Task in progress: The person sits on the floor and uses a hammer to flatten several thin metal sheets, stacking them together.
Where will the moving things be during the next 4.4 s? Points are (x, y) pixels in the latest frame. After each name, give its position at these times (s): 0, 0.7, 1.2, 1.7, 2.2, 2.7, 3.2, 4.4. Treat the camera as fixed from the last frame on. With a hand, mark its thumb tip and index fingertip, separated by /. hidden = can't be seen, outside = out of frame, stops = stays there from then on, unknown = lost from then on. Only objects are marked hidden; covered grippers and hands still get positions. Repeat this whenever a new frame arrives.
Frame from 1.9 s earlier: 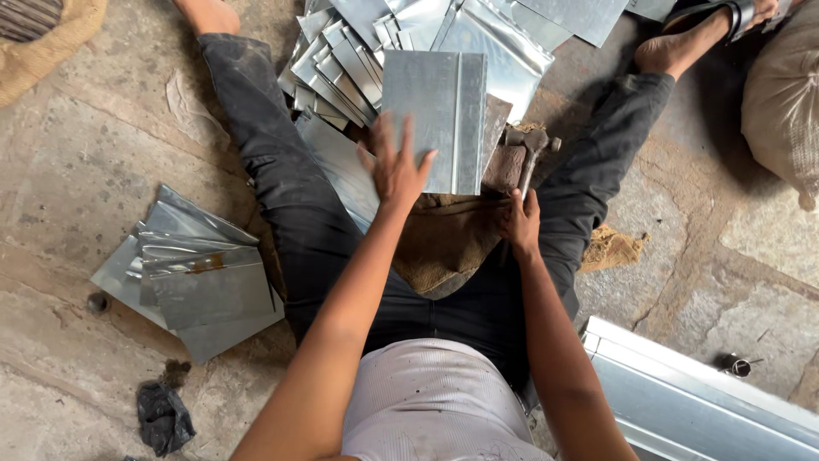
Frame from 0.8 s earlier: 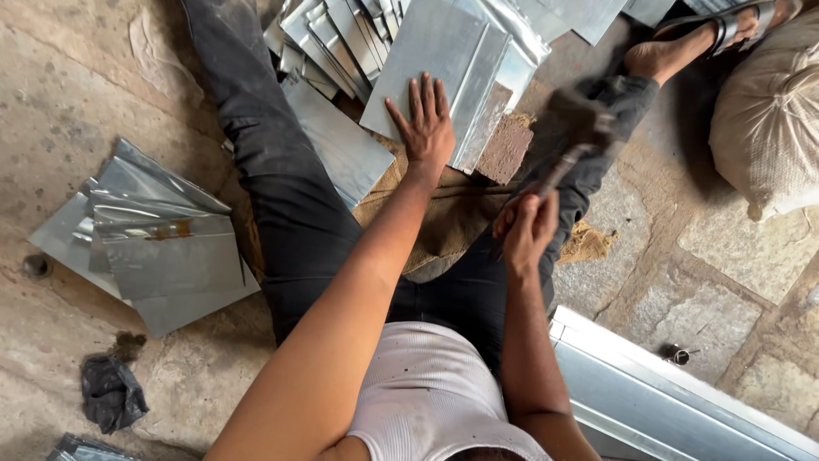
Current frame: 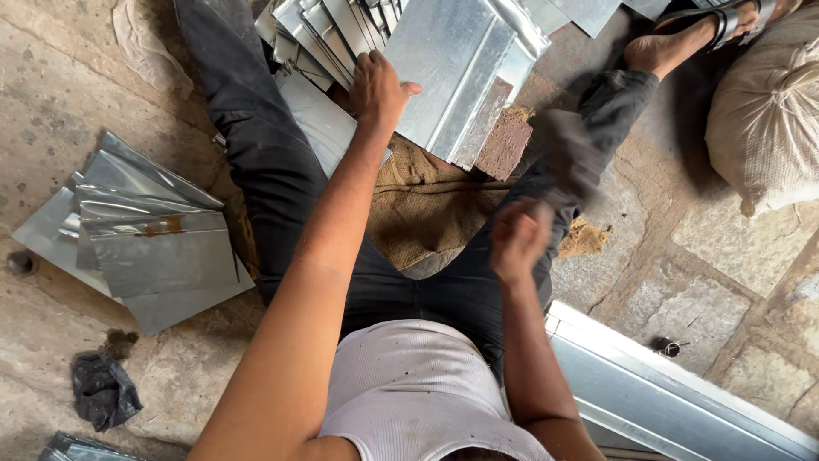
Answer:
ball-peen hammer: (550, 192) (519, 157) (507, 153) (528, 147) (503, 133) (522, 185) (537, 164) (494, 147)
ridged galvanized metal sheet: (443, 74) (446, 83) (446, 94) (430, 118) (419, 142) (436, 73) (451, 41) (450, 40)
left hand: (418, 88)/(372, 57) (418, 96)/(371, 65) (419, 115)/(376, 83) (408, 145)/(361, 119) (402, 167)/(357, 146) (422, 98)/(376, 86) (435, 66)/(391, 64) (432, 65)/(387, 61)
right hand: (521, 211)/(508, 213) (509, 183)/(500, 196) (505, 175)/(501, 190) (516, 167)/(510, 169) (505, 150)/(503, 165) (525, 193)/(510, 209) (532, 191)/(516, 199) (502, 167)/(489, 173)

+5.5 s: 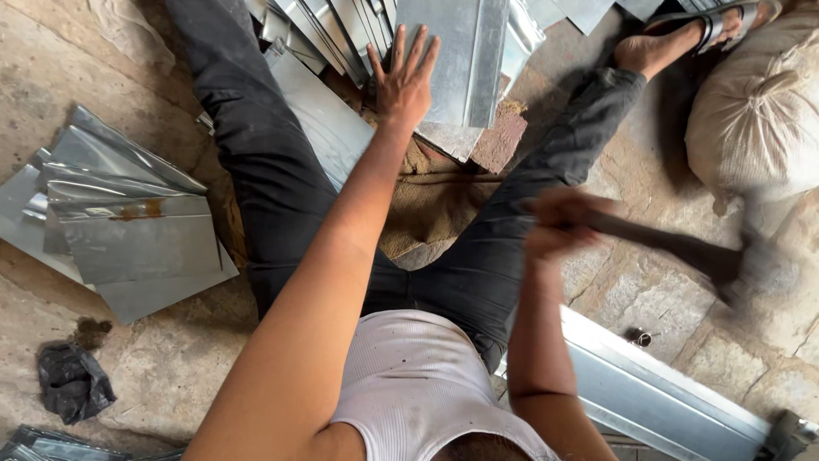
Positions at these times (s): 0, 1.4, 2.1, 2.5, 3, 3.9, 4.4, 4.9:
ball-peen hammer: (672, 243) (504, 155) (513, 148) (502, 138) (526, 161) (492, 152) (527, 183) (527, 184)
ridged galvanized metal sheet: (449, 54) (444, 57) (447, 58) (445, 47) (449, 54) (451, 48) (446, 52) (432, 114)
left hand: (411, 78)/(437, 36) (413, 84)/(429, 34) (417, 78)/(435, 30) (415, 79)/(433, 30) (419, 67)/(435, 24) (420, 80)/(437, 34) (417, 97)/(433, 58) (486, 165)/(456, 108)
right hand: (581, 233)/(558, 208) (496, 172)/(490, 183) (513, 176)/(497, 193) (511, 169)/(498, 188) (508, 194)/(492, 206) (484, 178)/(473, 192) (511, 194)/(507, 210) (511, 193)/(509, 209)

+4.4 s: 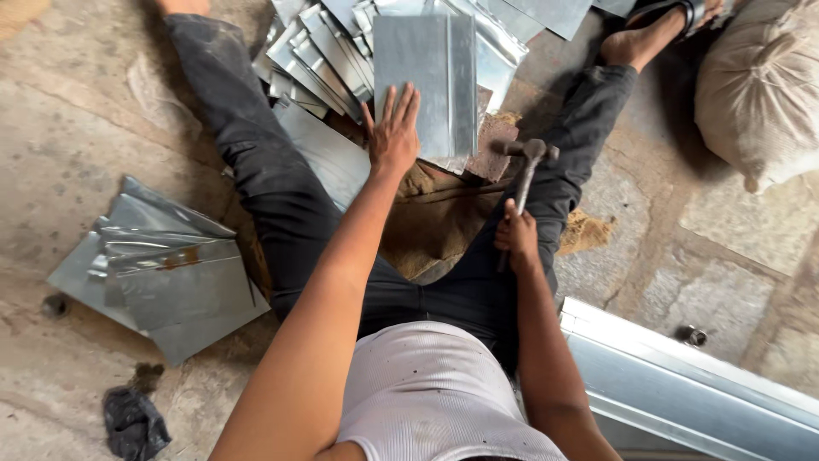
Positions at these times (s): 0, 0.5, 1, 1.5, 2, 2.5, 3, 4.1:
ball-peen hammer: (523, 188) (524, 189) (528, 189) (521, 197) (507, 192) (684, 333) (682, 188) (524, 143)
ridged galvanized metal sheet: (425, 86) (420, 140) (431, 117) (430, 94) (432, 81) stops
left hand: (407, 129)/(415, 93) (478, 177)/(441, 131) (426, 145)/(423, 121) (436, 111)/(437, 86) (436, 100)/(452, 70) (442, 97)/(449, 65) (444, 95)/(449, 62) (445, 89)/(448, 55)
right hand: (510, 200)/(509, 217) (509, 200)/(511, 215) (515, 202)/(515, 219) (505, 212)/(505, 224) (501, 223)/(499, 236) (602, 286)/(572, 243) (587, 234)/(566, 233) (508, 203)/(514, 212)

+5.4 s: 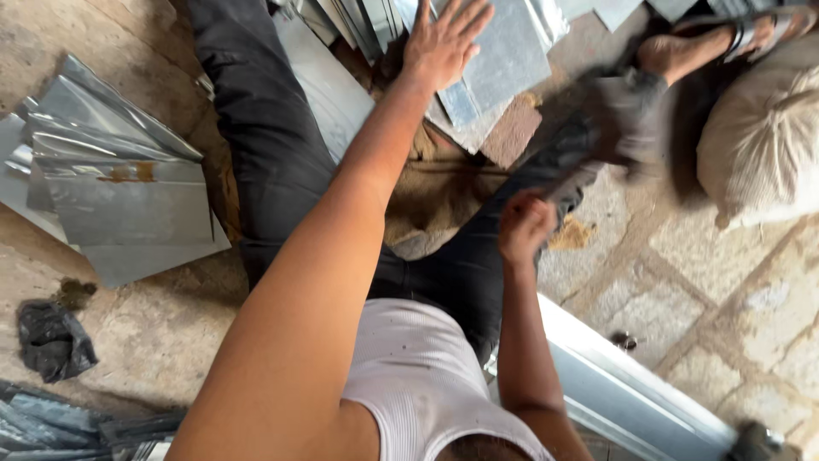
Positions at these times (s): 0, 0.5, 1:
ball-peen hammer: (582, 169) (504, 158) (516, 152)
right hand: (533, 195)/(515, 200) (509, 189)/(500, 199) (517, 194)/(504, 211)

